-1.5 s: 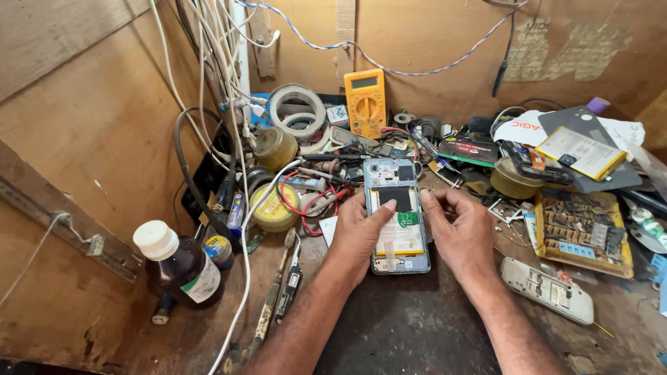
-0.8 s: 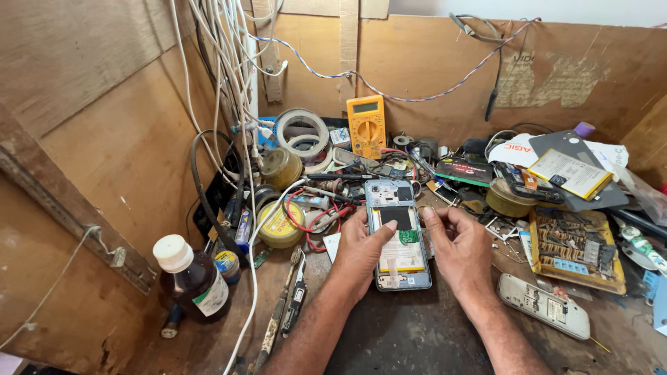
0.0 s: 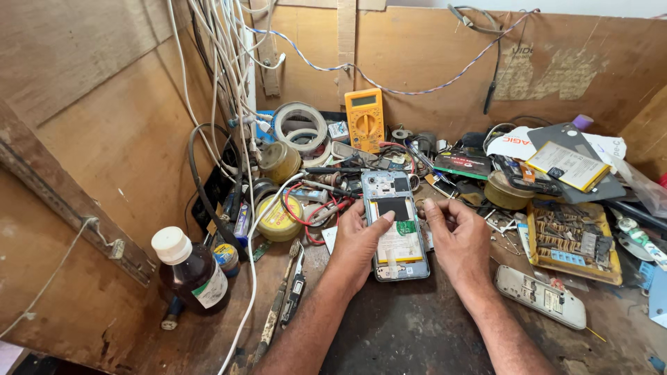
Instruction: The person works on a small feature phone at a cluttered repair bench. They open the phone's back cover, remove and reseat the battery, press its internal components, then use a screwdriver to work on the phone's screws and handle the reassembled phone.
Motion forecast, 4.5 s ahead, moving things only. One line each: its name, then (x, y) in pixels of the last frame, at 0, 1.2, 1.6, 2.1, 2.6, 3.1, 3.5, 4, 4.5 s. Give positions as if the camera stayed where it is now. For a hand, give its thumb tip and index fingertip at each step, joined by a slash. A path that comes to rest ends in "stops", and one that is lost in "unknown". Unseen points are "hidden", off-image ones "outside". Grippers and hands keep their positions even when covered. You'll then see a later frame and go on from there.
opened blue-grey smartphone: (394, 225) (470, 165) (463, 172) (469, 170) stops
left hand: (392, 217)/(391, 202) (446, 158)/(434, 157) (444, 162)/(420, 153) (448, 148)/(440, 142) (442, 190)/(439, 169) outside (17, 296)/outside outside outside
right hand: (428, 204)/(427, 210) (549, 179)/(532, 181) (525, 176)/(513, 182) (498, 172)/(487, 183) (480, 164)/(471, 178) (483, 161)/(474, 176) (480, 159)/(469, 175) (479, 160)/(469, 175) (474, 162)/(464, 178)

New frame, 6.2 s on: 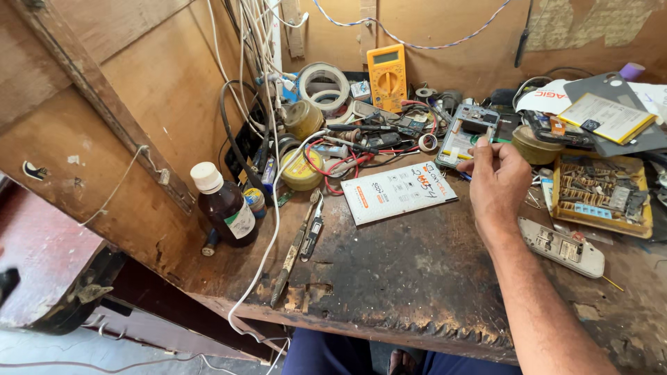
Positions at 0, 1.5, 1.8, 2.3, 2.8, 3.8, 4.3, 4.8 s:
yellow and black feature phone: hidden (413, 177) (420, 178) (395, 176) (399, 176) (409, 173) (415, 167) (415, 166)
black phone back cover: hidden hidden (421, 184) hidden hidden (413, 178) (422, 169) (419, 170)
all-black feature phone: hidden (423, 167) (453, 139) (501, 158) (494, 166) stops
left hand: (43, 241)/(41, 230) (414, 161)/(403, 143) (420, 172)/(406, 143) (380, 149)/(400, 144) (385, 151)/(397, 141) (395, 149)/(402, 145) (406, 156)/(412, 154) (384, 152)/(413, 150)
right hand: (481, 139)/(474, 155) (425, 176)/(427, 157) (471, 150)/(465, 141) (498, 168)/(522, 157) (405, 200)/(411, 170) (439, 181)/(425, 169) (432, 184)/(434, 164) (422, 182)/(432, 160)

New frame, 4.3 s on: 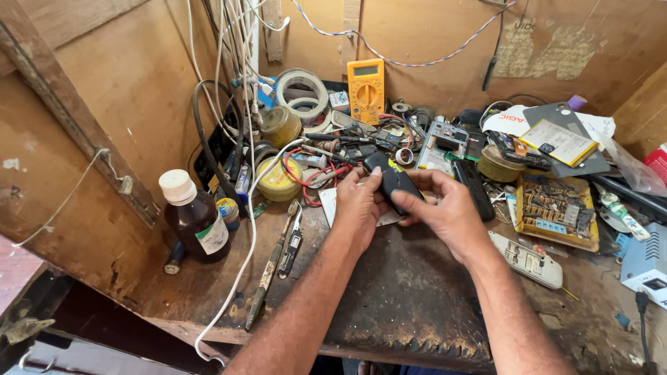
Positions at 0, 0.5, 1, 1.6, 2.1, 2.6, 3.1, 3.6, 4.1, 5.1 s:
yellow and black feature phone: (393, 181) (390, 181) (377, 182) (394, 176) (405, 177) (401, 181) (395, 184) (408, 178) (402, 186) (411, 193)
black phone back cover: (394, 182) (394, 183) (382, 197) (388, 206) (390, 229) stops
left hand: (377, 168)/(382, 166) (354, 163)/(382, 162) (382, 165)/(395, 168) (380, 168)/(386, 162) (380, 171)/(371, 153) (378, 167)/(373, 156) (376, 171)/(367, 155) (381, 164)/(382, 143) (402, 180)/(383, 149) (414, 188)/(398, 153)
right hand: (402, 197)/(404, 177) (393, 194)/(403, 173) (392, 193)/(390, 186) (399, 189)/(403, 171) (410, 186)/(412, 170) (402, 190)/(405, 169) (398, 194)/(400, 171) (432, 178)/(423, 176) (427, 178)/(430, 181) (404, 174)/(401, 160)

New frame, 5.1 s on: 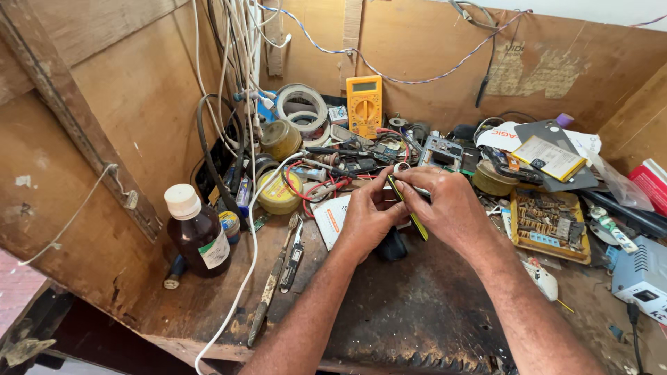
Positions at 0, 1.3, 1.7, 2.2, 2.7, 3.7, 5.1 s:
yellow and black feature phone: (407, 206) (404, 203) (408, 206) (407, 206) (410, 209) (394, 195) (401, 180)
small black phone battery: hidden hidden hidden hidden hidden (398, 200) (401, 182)
left hand: (410, 202)/(393, 166) (411, 205)/(399, 167) (410, 203)/(392, 167) (411, 201)/(395, 167) (415, 208)/(398, 169) (382, 182)/(391, 183) (391, 251)/(355, 215)
right hand: (400, 188)/(398, 174) (400, 192)/(402, 185) (405, 195)/(400, 183) (402, 198)/(400, 188) (411, 187)/(406, 175) (420, 183)/(421, 180) (407, 186)/(417, 169)

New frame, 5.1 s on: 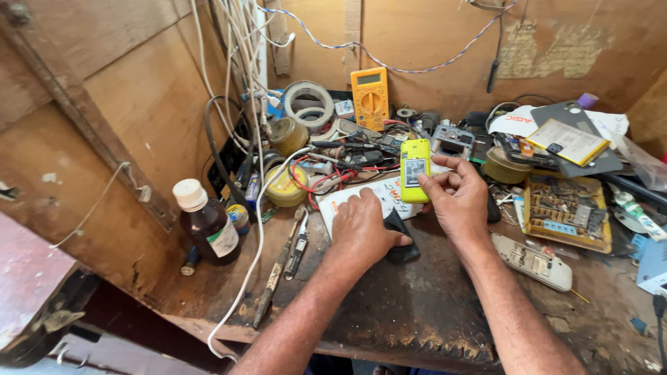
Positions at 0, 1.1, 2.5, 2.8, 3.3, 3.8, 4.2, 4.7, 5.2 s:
yellow and black feature phone: (415, 171) (424, 169) (401, 180) (409, 187) (413, 192) (415, 193) (398, 179) (347, 164) (365, 162)
black phone back cover: (399, 237) (397, 241) (346, 208) stops
small black phone battery: (415, 173) (423, 171) (403, 183) (410, 192) (415, 197) (418, 199) (433, 183) (387, 202) hidden
left hand: (406, 243)/(370, 207) (390, 252)/(393, 220) (381, 164)/(400, 158) (393, 169)/(415, 166) (399, 173)/(418, 172) (401, 173)/(423, 174) (379, 159)/(404, 162) (323, 150)/(343, 139) (344, 148)/(364, 136)
right hand: (421, 177)/(432, 159) (430, 174)/(441, 159) (425, 176)/(423, 172) (425, 177)/(427, 172) (427, 182)/(428, 177) (433, 180)/(435, 184) (445, 166)/(447, 164) (395, 189)/(395, 189) (392, 201)/(393, 195)

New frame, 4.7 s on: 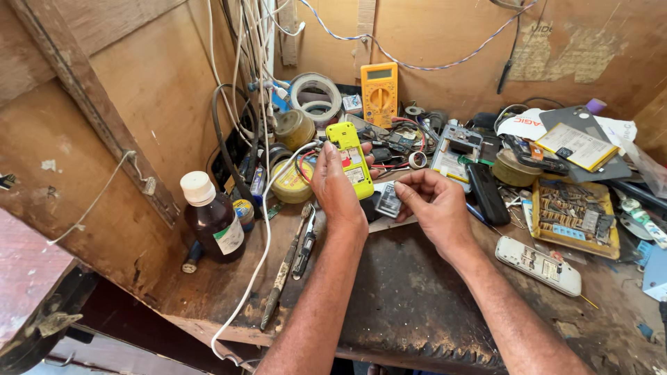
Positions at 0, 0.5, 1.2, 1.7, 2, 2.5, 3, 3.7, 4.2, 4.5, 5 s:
yellow and black feature phone: (350, 160) (369, 159) (422, 185) (420, 185) (415, 180) (413, 180) stops
left hand: (327, 145)/(347, 135) (349, 143)/(369, 132) (413, 175)/(410, 143) (415, 182)/(406, 147) (405, 173)/(401, 145) (400, 169)/(405, 151) (399, 168)/(407, 154) (396, 171)/(403, 159) (395, 172)/(400, 158) (395, 173)/(402, 163) (394, 173)/(403, 165)
right hand: (398, 188)/(397, 187) (395, 200)/(395, 193) (436, 174)/(432, 165) (447, 171)/(442, 164) (439, 177)/(432, 164) (419, 219)/(427, 170) (416, 218)/(418, 172) (413, 219)/(441, 179) (413, 217)/(428, 176) (451, 184)/(441, 182) (427, 198)/(419, 191)

